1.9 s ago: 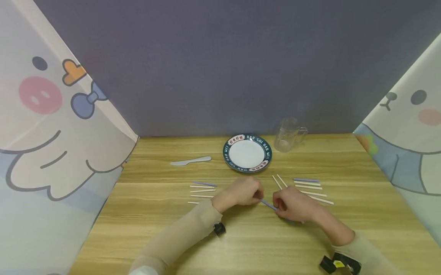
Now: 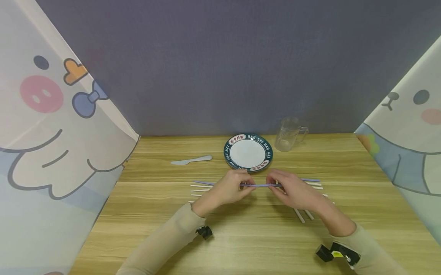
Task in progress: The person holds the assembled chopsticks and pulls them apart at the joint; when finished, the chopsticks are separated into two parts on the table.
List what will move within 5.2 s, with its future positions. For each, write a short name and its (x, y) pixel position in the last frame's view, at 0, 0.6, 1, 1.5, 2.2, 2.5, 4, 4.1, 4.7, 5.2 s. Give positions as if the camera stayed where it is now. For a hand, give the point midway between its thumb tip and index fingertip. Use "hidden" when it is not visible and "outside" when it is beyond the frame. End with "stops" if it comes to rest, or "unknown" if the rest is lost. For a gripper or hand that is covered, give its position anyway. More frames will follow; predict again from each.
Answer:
purple chopstick half: (250, 186) (230, 184) (216, 189) (209, 199) (209, 208) (209, 206) (199, 203) stops
purple chopstick half: (271, 185) (291, 183) (311, 183) (318, 195) (313, 201) (313, 201) hidden hidden hidden hidden
white chopstick half: (281, 187) (281, 187) (281, 187) (281, 187) (281, 187) (281, 187) (281, 187) (281, 187) (282, 198) (270, 200)
white chopstick half: (299, 215) (299, 215) (299, 215) (299, 215) (299, 215) (299, 215) (299, 215) (299, 215) (292, 208) (286, 203)
left hand: (256, 191) (233, 187) (220, 190) (212, 203) (205, 212) (205, 210) (269, 197) (276, 197) (285, 203) (272, 205)
right hand: (270, 191) (291, 188) (313, 189) (321, 199) (318, 207) (317, 207) (299, 210) (298, 212) (296, 216) (288, 208)

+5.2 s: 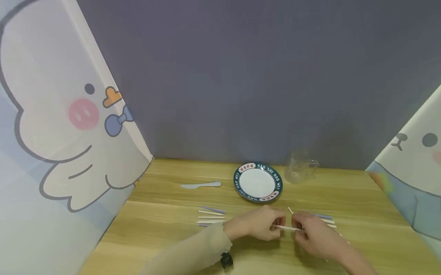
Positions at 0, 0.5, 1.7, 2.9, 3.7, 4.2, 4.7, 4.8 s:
white chopstick half: (280, 227) (265, 225) (259, 225) (246, 208) (213, 210) (215, 216) (211, 230) (211, 231)
white chopstick half: (297, 230) (270, 225) (264, 225) (280, 207) (324, 215) (329, 226) (332, 237) (332, 239)
left hand: (282, 234) (265, 233) (257, 234) (247, 217) (215, 216) (211, 225) (209, 237) (209, 238)
right hand: (298, 238) (272, 238) (269, 236) (287, 221) (327, 221) (334, 234) (338, 245) (339, 246)

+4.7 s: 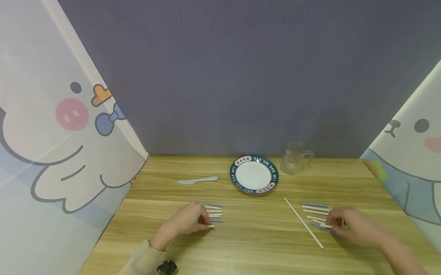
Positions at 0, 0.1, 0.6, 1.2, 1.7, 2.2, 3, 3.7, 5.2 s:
long white chopstick: (304, 222) (304, 222) (304, 222) (304, 222) (304, 222) (304, 222) (303, 223) (294, 220) (266, 198)
left hand: (207, 232) (207, 233) (207, 232) (208, 231) (227, 219) (260, 215) (304, 217) (285, 221) (263, 207)
right hand: (334, 233) (334, 235) (333, 239) (332, 241) (325, 235) (317, 239) (314, 243) (307, 233) (270, 209)

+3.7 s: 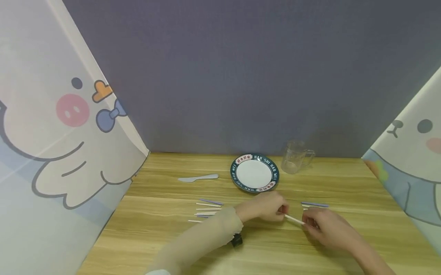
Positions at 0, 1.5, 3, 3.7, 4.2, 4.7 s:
long white chopstick: (294, 220) (266, 199) (266, 200) (265, 200) (264, 201) hidden
left hand: (285, 220) (263, 205) stops
right hand: (307, 233) (271, 208) (274, 210) stops

